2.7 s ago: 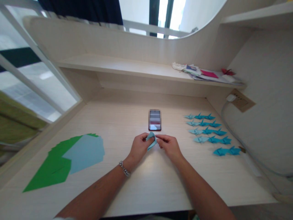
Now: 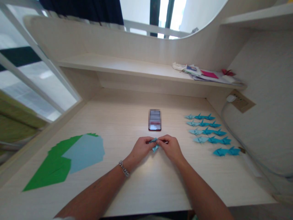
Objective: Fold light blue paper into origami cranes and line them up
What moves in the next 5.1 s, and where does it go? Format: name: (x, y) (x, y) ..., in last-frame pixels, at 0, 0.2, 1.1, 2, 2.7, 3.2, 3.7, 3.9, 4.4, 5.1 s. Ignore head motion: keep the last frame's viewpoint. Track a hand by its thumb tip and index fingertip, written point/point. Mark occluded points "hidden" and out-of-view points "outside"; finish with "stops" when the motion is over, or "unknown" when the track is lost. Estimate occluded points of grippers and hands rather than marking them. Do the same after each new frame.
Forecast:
light blue folded origami paper: (155, 144) (155, 144) (154, 141) (154, 140) (153, 139) (155, 142) (159, 139) (159, 139) (158, 141) (156, 142)
left hand: (158, 143)/(160, 143) (158, 144)/(158, 147) (156, 140)/(158, 139) (154, 139)/(155, 135) (154, 137)/(154, 134) (156, 141)/(156, 135) (155, 138)/(158, 135) (155, 137)/(158, 136) (157, 141)/(158, 139) (157, 141)/(158, 139)

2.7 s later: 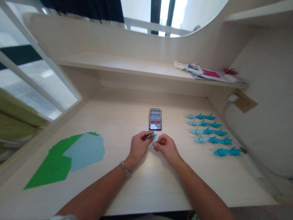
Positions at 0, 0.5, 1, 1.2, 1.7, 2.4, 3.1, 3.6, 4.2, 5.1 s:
light blue folded origami paper: (154, 139) (155, 141) (159, 138) (159, 139) (158, 141) (157, 141) (156, 141) (159, 147) (159, 150) (156, 142)
left hand: (154, 136)/(154, 133) (157, 140)/(157, 135) (156, 138)/(158, 134) (156, 137)/(158, 135) (157, 140)/(158, 138) (158, 140)/(158, 139) (157, 140)/(158, 140) (162, 144)/(161, 147) (162, 147)/(160, 150) (157, 139)/(158, 140)
right hand: (153, 143)/(159, 142) (157, 139)/(157, 137) (160, 137)/(159, 137) (161, 137)/(159, 137) (158, 139)/(157, 138) (159, 139)/(156, 139) (158, 138)/(156, 140) (159, 139)/(158, 140) (159, 138)/(158, 140) (157, 140)/(158, 137)

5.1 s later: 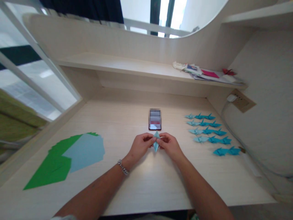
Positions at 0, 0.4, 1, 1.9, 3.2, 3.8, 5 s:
light blue folded origami paper: (156, 142) (157, 141) (159, 140) (159, 138) (161, 137) (160, 137) (157, 142)
left hand: (157, 139)/(158, 140) (157, 140)/(159, 136) (158, 141)/(157, 136) (160, 141)/(158, 136) (159, 144)/(160, 143) (161, 146)/(159, 151) (155, 139)/(156, 137)
right hand: (157, 141)/(157, 137) (158, 139)/(158, 139) (158, 138)/(158, 138) (160, 136)/(160, 137) (163, 134)/(163, 135) (161, 135)/(161, 137) (159, 141)/(159, 139)

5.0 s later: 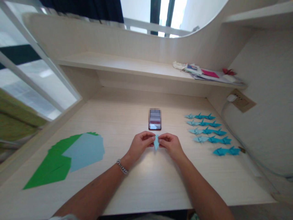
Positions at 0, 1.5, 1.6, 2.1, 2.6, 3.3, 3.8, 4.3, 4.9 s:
light blue folded origami paper: (157, 142) (159, 139) (158, 139) (157, 143) (156, 140) (157, 140) (154, 136) stops
left hand: (155, 139)/(156, 137) (161, 145)/(157, 150) (161, 145)/(156, 149) (158, 140)/(157, 146) (156, 138)/(156, 140) (158, 144)/(157, 144) (155, 138)/(152, 136) (155, 139)/(154, 136) (155, 138)/(155, 136)

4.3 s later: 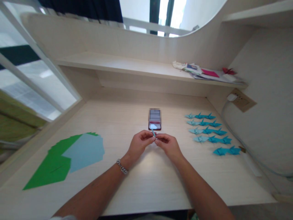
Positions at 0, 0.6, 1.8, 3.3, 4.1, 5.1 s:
light blue folded origami paper: (154, 135) (156, 136) (156, 141) (156, 144) (157, 146) (156, 140)
right hand: (156, 142)/(155, 137) (158, 139)/(156, 137) (157, 139)/(157, 138) (158, 138)/(158, 135) (158, 138)/(162, 138) (157, 139)/(157, 139)

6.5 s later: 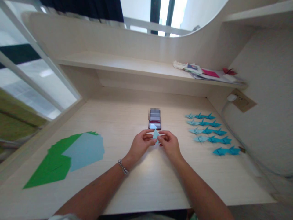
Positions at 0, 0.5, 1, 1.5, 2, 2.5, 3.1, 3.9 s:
left hand: (157, 140)/(155, 132) (157, 140)/(154, 134) (156, 140)/(154, 134) (156, 140)/(154, 134) (156, 141)/(155, 137) (155, 143)/(156, 141) (156, 141)/(152, 138) (156, 140)/(156, 136)
right hand: (158, 137)/(159, 133) (158, 139)/(159, 135) (158, 139)/(159, 135) (158, 139)/(159, 135) (157, 142)/(159, 138) (160, 139)/(158, 140) (157, 140)/(161, 138) (155, 139)/(154, 134)

